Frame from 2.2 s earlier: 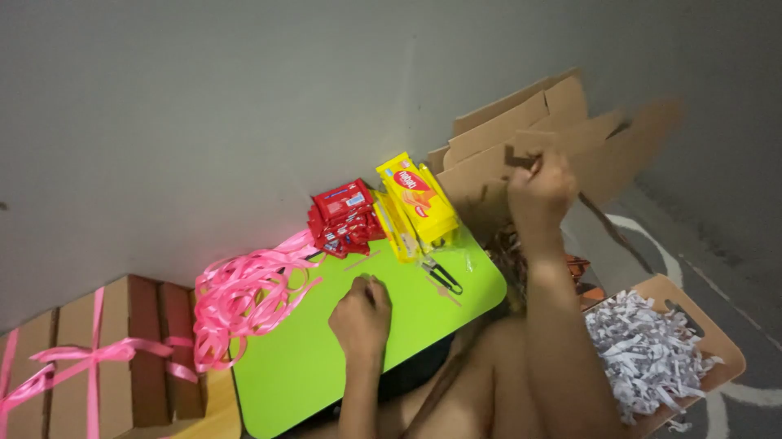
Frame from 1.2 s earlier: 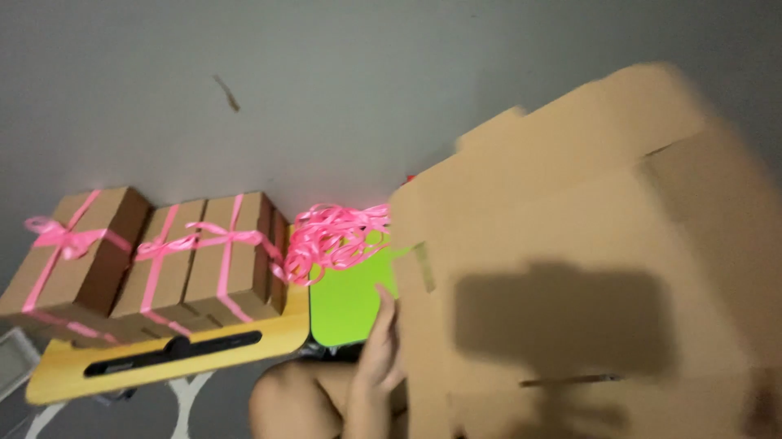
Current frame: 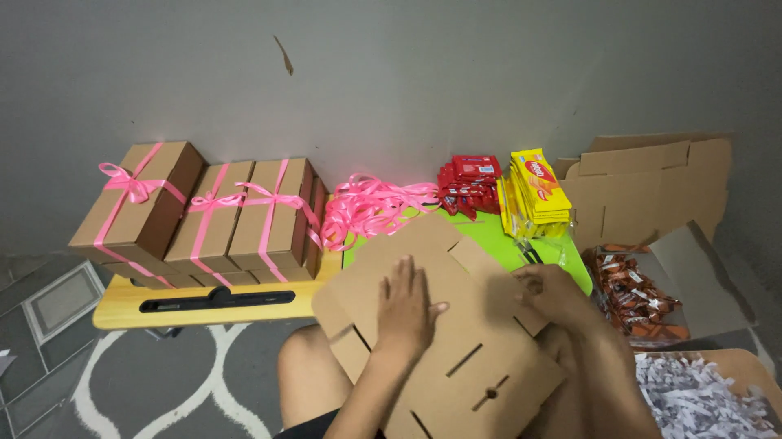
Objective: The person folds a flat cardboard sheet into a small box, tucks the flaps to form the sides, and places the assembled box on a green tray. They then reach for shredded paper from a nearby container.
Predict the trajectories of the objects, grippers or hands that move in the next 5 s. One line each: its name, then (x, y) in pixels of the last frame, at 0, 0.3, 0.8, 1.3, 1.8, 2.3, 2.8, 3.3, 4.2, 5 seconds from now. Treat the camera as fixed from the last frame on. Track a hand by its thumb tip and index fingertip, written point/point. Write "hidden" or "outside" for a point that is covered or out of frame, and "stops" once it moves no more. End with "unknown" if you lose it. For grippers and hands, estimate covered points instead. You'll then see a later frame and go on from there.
die-cut brown cardboard box blank: (442, 332) (463, 335) (452, 319) (450, 322) (452, 319) (452, 320) (448, 321) (448, 318) (451, 327) (451, 329)
left hand: (448, 304)/(421, 271) (464, 284)/(432, 257) (449, 268)/(419, 233) (451, 270)/(449, 247) (464, 254)/(456, 241) (448, 264)/(457, 251) (460, 258)/(445, 238) (440, 249)/(417, 232) (430, 227)/(418, 229) (430, 242)/(424, 241)
right hand: (521, 298)/(511, 277) (520, 250)/(506, 245) (492, 248)/(473, 245) (494, 242)/(491, 244) (486, 254)/(489, 253) (459, 273)/(468, 251) (454, 288)/(465, 250) (444, 285)/(467, 253) (477, 279)/(481, 271) (475, 280)/(480, 273)

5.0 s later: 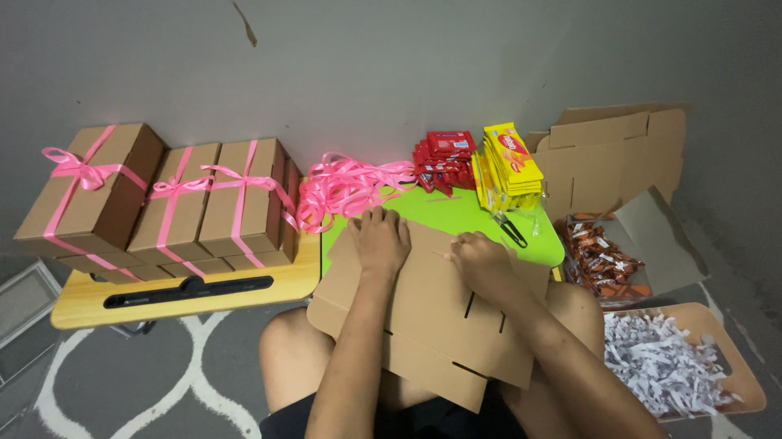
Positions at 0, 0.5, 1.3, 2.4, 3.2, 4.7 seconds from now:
left hand: (403, 221)/(397, 221) (414, 228)/(396, 217) (437, 250)/(414, 248) (432, 248)/(410, 245) stops
right hand: (449, 256)/(454, 249) (475, 249)/(463, 243) (523, 295)/(522, 278) (457, 263)/(464, 261) (500, 277)/(511, 254) (509, 275)/(511, 271)

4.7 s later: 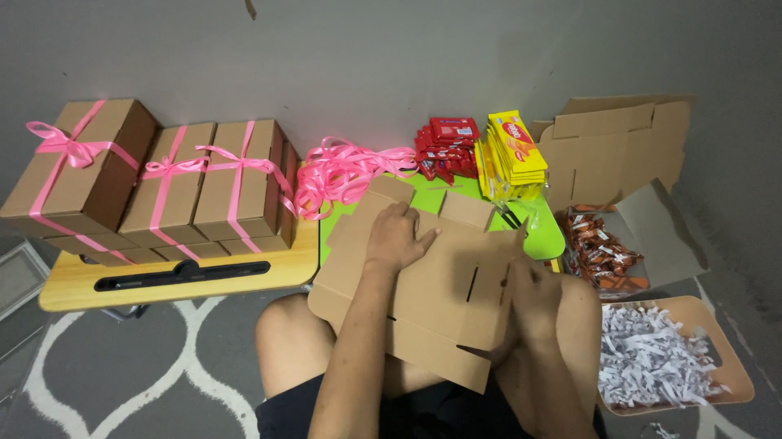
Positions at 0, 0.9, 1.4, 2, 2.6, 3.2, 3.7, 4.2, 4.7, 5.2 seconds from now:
die-cut brown cardboard box blank: (425, 287) (426, 287) (434, 281) (431, 275) (425, 266) (423, 262) (411, 250) (400, 245) stops
left hand: (435, 233)/(414, 230) (435, 232)/(413, 230) (434, 233)/(412, 223) (425, 366)/(429, 316) (437, 306)/(423, 282) (436, 325)/(410, 287) (401, 319)/(390, 319) (404, 302)/(395, 282) (408, 288)/(416, 288) (407, 288)/(416, 284)
right hand: (514, 264)/(516, 260) (500, 264)/(503, 260) (530, 277)/(539, 254) (519, 275)/(528, 256) (513, 281)/(528, 255) (511, 276)/(529, 249) (500, 253)/(510, 215) (488, 229)/(483, 197) (484, 276)/(484, 270) (444, 287)/(444, 271)

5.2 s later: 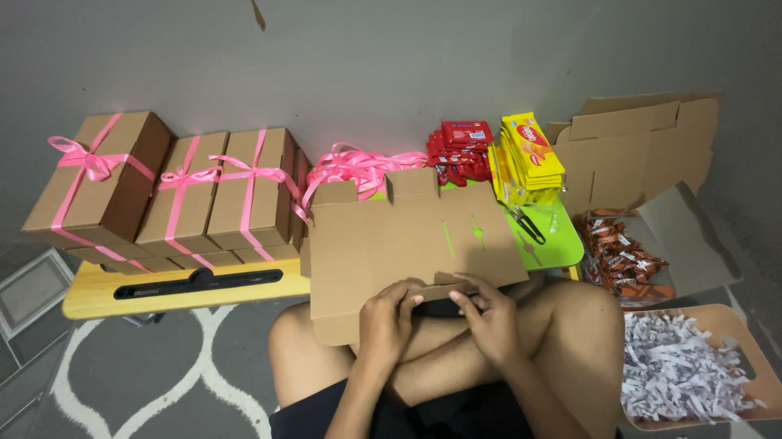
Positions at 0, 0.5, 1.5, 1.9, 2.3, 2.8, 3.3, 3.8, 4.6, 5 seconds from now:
die-cut brown cardboard box blank: (411, 246) (412, 251) (416, 269) (418, 274) (415, 277) (439, 290) (424, 272) (423, 275) (428, 272) (432, 276)
left hand: (415, 295)/(424, 291) (434, 296)/(444, 292) (428, 333)/(438, 332) (433, 348)/(439, 341) (418, 336)/(430, 326) (410, 349)/(423, 341) (365, 305)/(373, 283) (351, 305)/(362, 305) (390, 310)/(375, 309) (393, 303)/(379, 294)
right hand: (454, 293)/(454, 277) (453, 294)/(453, 294) (525, 274)/(529, 275) (468, 249)/(484, 205) (458, 232)/(461, 219) (510, 243)/(511, 241) (493, 224)/(482, 219) (496, 216)/(487, 211) (481, 242)/(485, 218) (471, 243)/(476, 218)

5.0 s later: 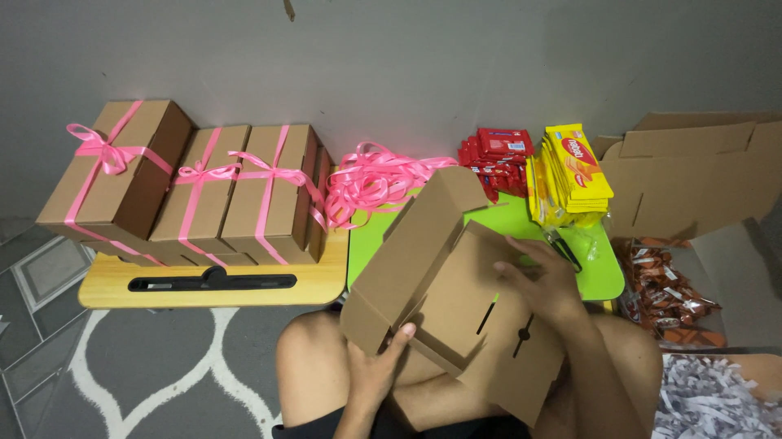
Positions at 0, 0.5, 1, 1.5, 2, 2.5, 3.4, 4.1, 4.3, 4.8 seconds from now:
die-cut brown cardboard box blank: (452, 299) (443, 294) (450, 298) (482, 288) (484, 299) (476, 301) (464, 309) (465, 314) (464, 311) (469, 306)
left hand: (408, 324)/(394, 311) (402, 325)/(394, 335) (387, 337)/(399, 342) outside/(455, 430) (400, 267)/(396, 206) (418, 245)/(398, 211) (399, 227)/(397, 219) (406, 232)/(405, 223) (406, 232)/(402, 220) (417, 242)/(401, 214)
right hand: (499, 266)/(506, 238) (501, 269)/(519, 234) (547, 337)/(608, 304) (602, 282)/(596, 248) (538, 232)/(512, 188) (479, 198)/(464, 195) (523, 247)/(524, 239) (511, 242)/(512, 240) (515, 242)/(522, 236) (515, 243)/(513, 210)

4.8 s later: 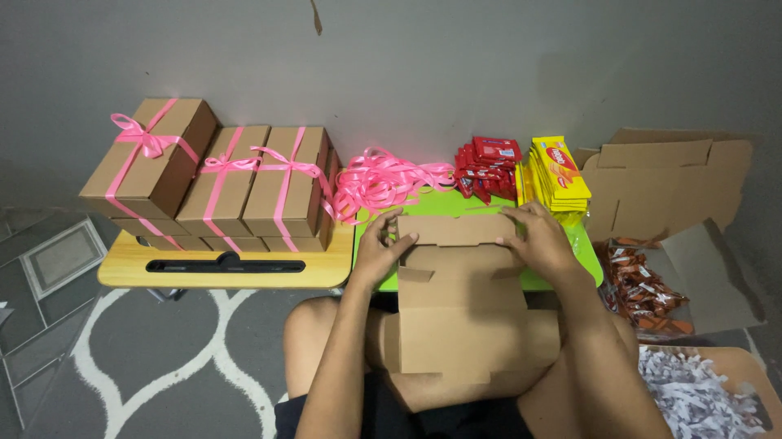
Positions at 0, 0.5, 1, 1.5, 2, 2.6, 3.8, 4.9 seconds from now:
left hand: (415, 236)/(401, 212) (409, 231)/(406, 210) (401, 232)/(404, 224) (403, 232)/(405, 224) (408, 229)/(410, 220) (404, 227)/(408, 223) (400, 228)/(403, 225) (417, 233)/(415, 233)
right hand: (503, 240)/(502, 211) (454, 240)/(457, 228) (441, 239)/(448, 235) (474, 236)/(474, 235) (435, 233)/(442, 239) (411, 228)/(412, 236) (503, 308)/(517, 231) (406, 304)/(422, 282)

